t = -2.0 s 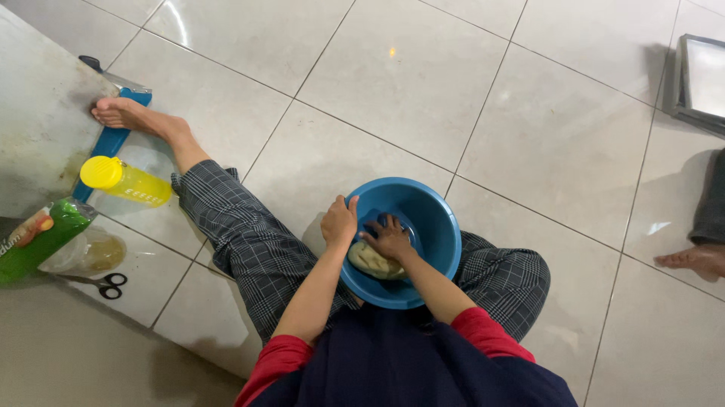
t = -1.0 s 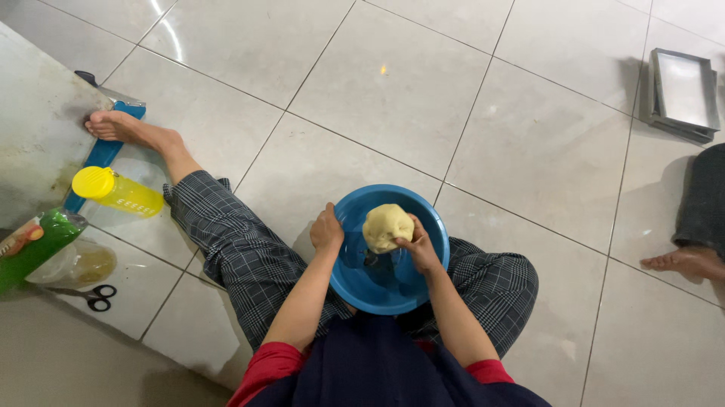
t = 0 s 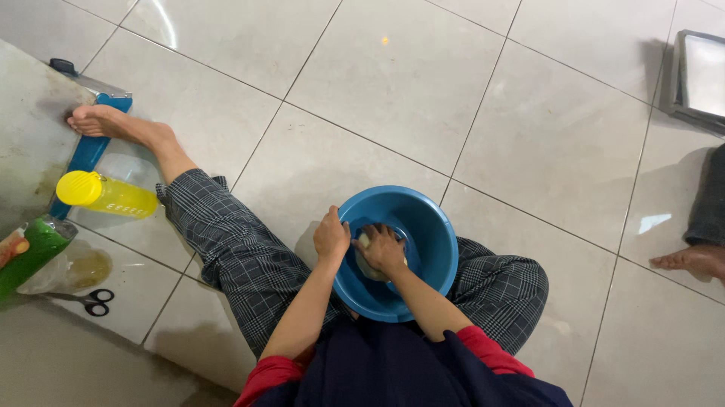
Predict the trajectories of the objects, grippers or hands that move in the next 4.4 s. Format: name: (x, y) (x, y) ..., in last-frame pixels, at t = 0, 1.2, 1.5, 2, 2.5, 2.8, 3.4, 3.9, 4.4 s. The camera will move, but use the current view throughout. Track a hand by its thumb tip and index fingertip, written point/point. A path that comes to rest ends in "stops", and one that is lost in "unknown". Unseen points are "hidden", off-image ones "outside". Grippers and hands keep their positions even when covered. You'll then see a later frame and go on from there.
pale yellow dough: (374, 256) (373, 264) (379, 279) (398, 264) (381, 249) (378, 256) (375, 276) (377, 267) (376, 260)
left hand: (345, 223)/(337, 214) (344, 223)/(336, 213) (345, 224)/(337, 215) (342, 226)/(335, 215) (342, 225)/(335, 217) (341, 224)/(335, 216) (362, 190)/(352, 206) stops
right hand: (353, 242)/(361, 228) (352, 239)/(367, 242) (360, 265)/(376, 269) (418, 239)/(416, 252) (370, 271)/(370, 271) (377, 223)/(379, 225) (362, 277)/(362, 259) (352, 263)/(366, 246) (351, 240)/(365, 234)

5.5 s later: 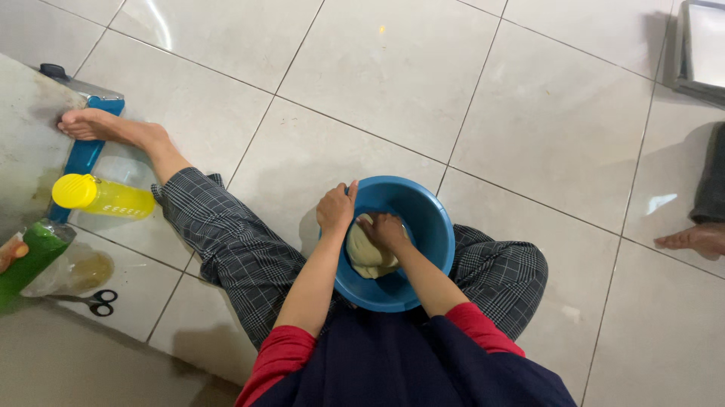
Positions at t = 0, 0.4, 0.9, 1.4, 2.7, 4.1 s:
pale yellow dough: (372, 249) (379, 265) (380, 265) (379, 255) (383, 252) (378, 247)
left hand: (358, 184)/(346, 196) (359, 186)/(347, 199) (355, 186)/(344, 200) (355, 187)/(343, 200) (365, 185)/(347, 192) (334, 206)/(323, 214)
right hand: (355, 218)/(367, 220) (378, 256)/(379, 243) (354, 282)/(351, 243) (351, 239)/(353, 226) (347, 250)/(352, 234) (347, 251)/(351, 229)

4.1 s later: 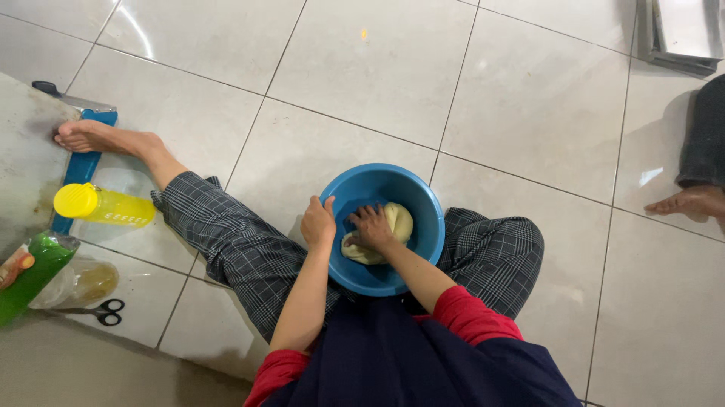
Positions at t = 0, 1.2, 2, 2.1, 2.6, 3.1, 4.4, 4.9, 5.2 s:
pale yellow dough: (378, 234) (384, 253) (384, 242) (385, 241) (385, 230) (381, 228) (388, 254) (382, 240) (379, 230)
left hand: (332, 196)/(322, 206) (358, 174)/(341, 188) (358, 172)/(343, 186) (357, 172)/(342, 186) (346, 188)/(331, 193) (329, 224)/(319, 226) (361, 178)/(341, 186) (356, 177)/(339, 187) (342, 189)/(330, 193)
right hand: (348, 241)/(350, 219) (396, 264)/(390, 252) (369, 253)/(362, 226) (368, 249)/(361, 221) (368, 211)/(373, 214) (361, 211)/(368, 215) (384, 261)/(377, 260) (366, 235)/(363, 227) (362, 215)/(360, 214)

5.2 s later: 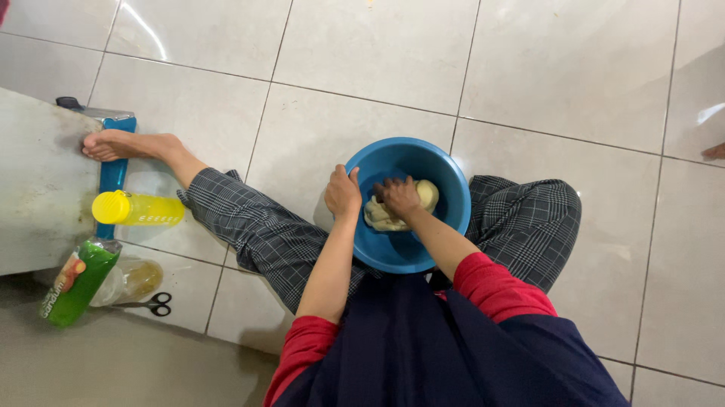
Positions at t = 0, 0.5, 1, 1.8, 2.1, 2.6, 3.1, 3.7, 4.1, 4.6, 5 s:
pale yellow dough: (400, 206) (398, 202) (402, 210) (403, 217) (398, 208) (397, 209) (399, 213) (403, 226) (398, 213) (396, 218) (395, 232)
left hand: (357, 169)/(345, 174) (344, 199)/(333, 197) (374, 152)/(357, 166) (372, 153)/(356, 166) (351, 173)/(342, 181) (350, 193)/(329, 183) (375, 156)/(355, 163) (372, 160)/(354, 160) (368, 166)/(355, 160) stops
right hand: (380, 193)/(378, 191) (371, 198)/(384, 175) (378, 206)/(389, 192) (399, 209)/(400, 205) (387, 188)/(387, 190) (384, 189)/(391, 176) (382, 199)/(401, 186) (403, 219)/(407, 206) (415, 212)/(419, 198) (378, 186)/(388, 182) (382, 253)/(396, 215)

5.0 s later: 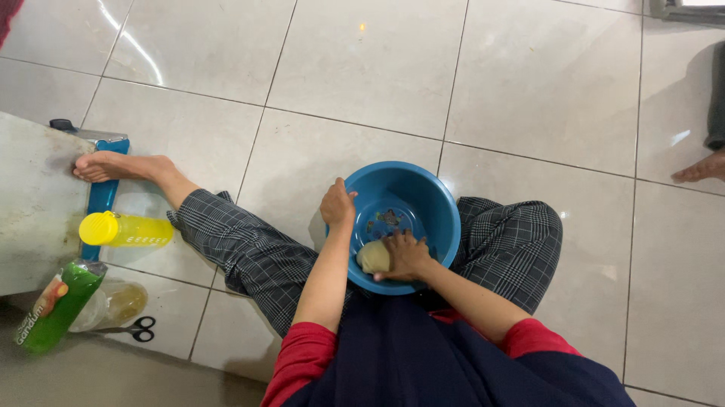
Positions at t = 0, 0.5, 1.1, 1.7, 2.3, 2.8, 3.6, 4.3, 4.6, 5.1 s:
pale yellow dough: (384, 257) (388, 251) (387, 239) (387, 237) (392, 248) (396, 259) (391, 248) (391, 256) (392, 254) (385, 218)
left hand: (356, 193)/(344, 190) (355, 192)/(343, 189) (355, 193)/(341, 182) (346, 206)/(329, 201) (359, 190)/(344, 182) (359, 190)/(345, 185) (358, 190)/(345, 187) (355, 193)/(342, 181) (354, 196)/(343, 185) (354, 198)/(345, 189)
right hand: (371, 278)/(384, 240) (364, 266)/(376, 236) (359, 240)/(368, 209) (360, 233)/(363, 215) (368, 255)/(380, 236) (375, 271)/(385, 258) (362, 245)/(370, 234) (355, 248)/(366, 242) (374, 236)/(381, 238) (367, 256)/(359, 236)

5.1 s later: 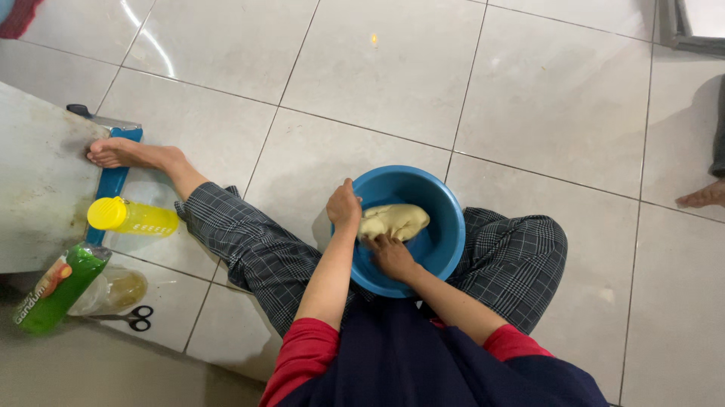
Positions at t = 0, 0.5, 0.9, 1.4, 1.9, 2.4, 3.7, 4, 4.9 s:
pale yellow dough: (392, 223) (389, 228) (390, 241) (395, 257) (393, 247) (392, 246) (387, 219) (391, 219) (393, 250)
right hand: (372, 260)/(365, 238) (373, 195)/(385, 201) (375, 233)/(374, 225) (364, 273)/(376, 250) (359, 236)/(368, 230) (361, 232)/(370, 222) (381, 206)/(381, 204) (369, 193)/(377, 193) (377, 267)/(371, 256)

